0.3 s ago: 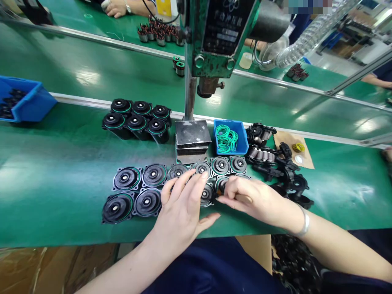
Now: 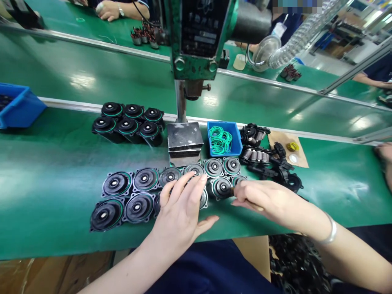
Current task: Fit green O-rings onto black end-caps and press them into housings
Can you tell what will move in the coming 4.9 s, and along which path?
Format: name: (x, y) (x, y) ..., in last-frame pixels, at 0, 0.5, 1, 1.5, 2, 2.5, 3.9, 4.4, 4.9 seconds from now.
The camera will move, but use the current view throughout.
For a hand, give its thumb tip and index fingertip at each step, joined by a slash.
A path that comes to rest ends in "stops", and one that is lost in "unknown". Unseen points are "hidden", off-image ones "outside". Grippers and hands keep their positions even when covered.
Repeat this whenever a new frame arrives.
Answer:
small wooden-handled brush: (236, 191) (242, 156) (237, 141) (250, 142) (251, 144) (262, 163) (258, 165) (270, 174) (271, 184)
left hand: (213, 208)/(207, 179) (225, 193)/(228, 166) (221, 189)/(227, 165) (232, 183)/(236, 153) (232, 170)/(241, 137) (233, 171)/(243, 141) (236, 195)/(245, 155) (235, 190)/(245, 156) (236, 191)/(246, 158)
right hand: (240, 203)/(246, 207) (244, 156)/(246, 152) (230, 147)/(237, 145) (242, 147)/(246, 146) (245, 147)/(250, 146) (251, 163)/(258, 165) (250, 172)/(253, 166) (260, 176)/(265, 175) (255, 186)/(264, 182)

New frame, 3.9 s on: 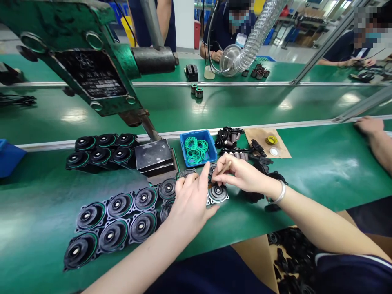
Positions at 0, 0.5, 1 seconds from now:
small wooden-handled brush: (222, 170) (237, 176) (235, 187)
right hand: (215, 179)/(219, 172) (228, 180)/(233, 178) (220, 192)/(229, 186)

